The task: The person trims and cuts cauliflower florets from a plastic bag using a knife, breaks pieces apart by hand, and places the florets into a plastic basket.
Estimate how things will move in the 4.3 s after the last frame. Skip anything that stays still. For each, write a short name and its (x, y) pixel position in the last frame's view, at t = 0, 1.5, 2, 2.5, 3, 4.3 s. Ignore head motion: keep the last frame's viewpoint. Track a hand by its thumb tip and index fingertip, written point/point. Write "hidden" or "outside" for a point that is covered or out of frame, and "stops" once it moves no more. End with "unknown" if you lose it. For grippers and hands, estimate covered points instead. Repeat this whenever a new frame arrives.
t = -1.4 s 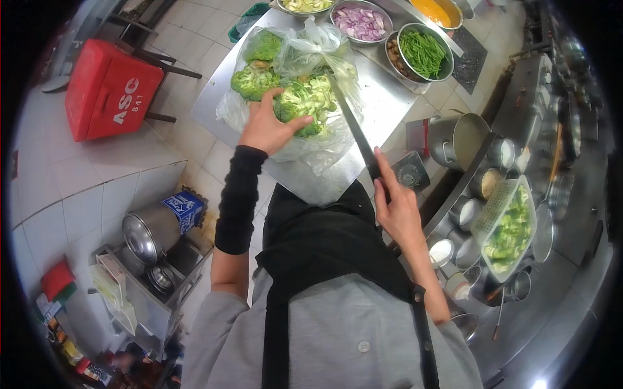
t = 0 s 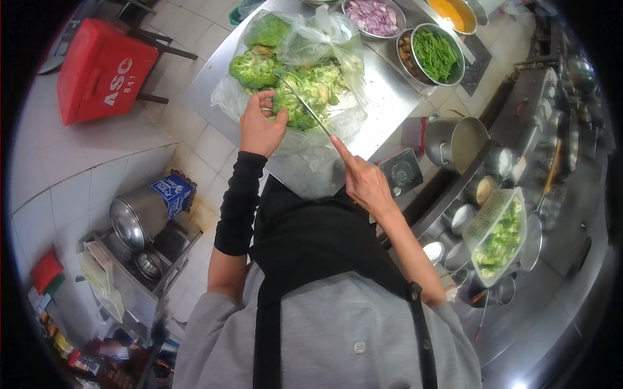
large kitchen knife with black handle: (315, 117) (322, 130) (350, 139) (335, 142) (340, 144) (391, 102)
green broccoli floret: hidden hidden (266, 143) (270, 134) (253, 146) (255, 180)
pale green broccoli floret: hidden hidden (266, 107) (278, 109) (269, 110) (279, 151)
left hand: (285, 110)/(272, 94) (288, 120)/(275, 104) (271, 118)/(256, 103) (282, 123)/(264, 105) (247, 110)/(269, 105) (269, 135)/(290, 129)
right hand: (349, 171)/(335, 136) (357, 178)/(338, 136) (385, 198)/(364, 159) (378, 201)/(351, 162) (392, 206)/(368, 178) (396, 163)/(400, 129)

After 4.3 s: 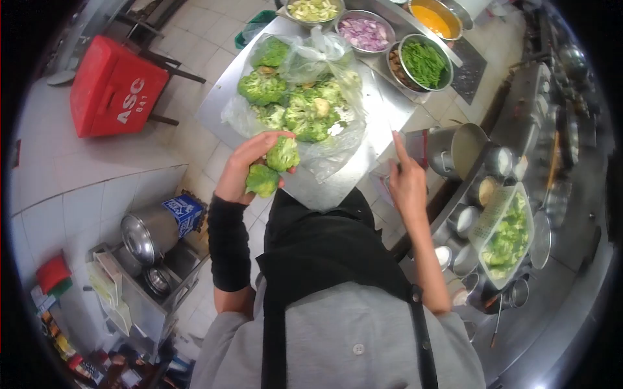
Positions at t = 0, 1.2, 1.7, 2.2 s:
large kitchen knife with black handle: (384, 109) (369, 121) stops
green broccoli floret: (262, 180) (424, 208) hidden hidden
pale green broccoli floret: (283, 154) (443, 205) (528, 240) hidden
left hand: (273, 139)/(292, 135) (452, 191)/(454, 195) (524, 249)/(536, 238) (534, 249)/(545, 244)
right hand: (393, 165)/(394, 133) (473, 376)/(482, 343) (503, 330)/(508, 318) (486, 322)/(486, 311)

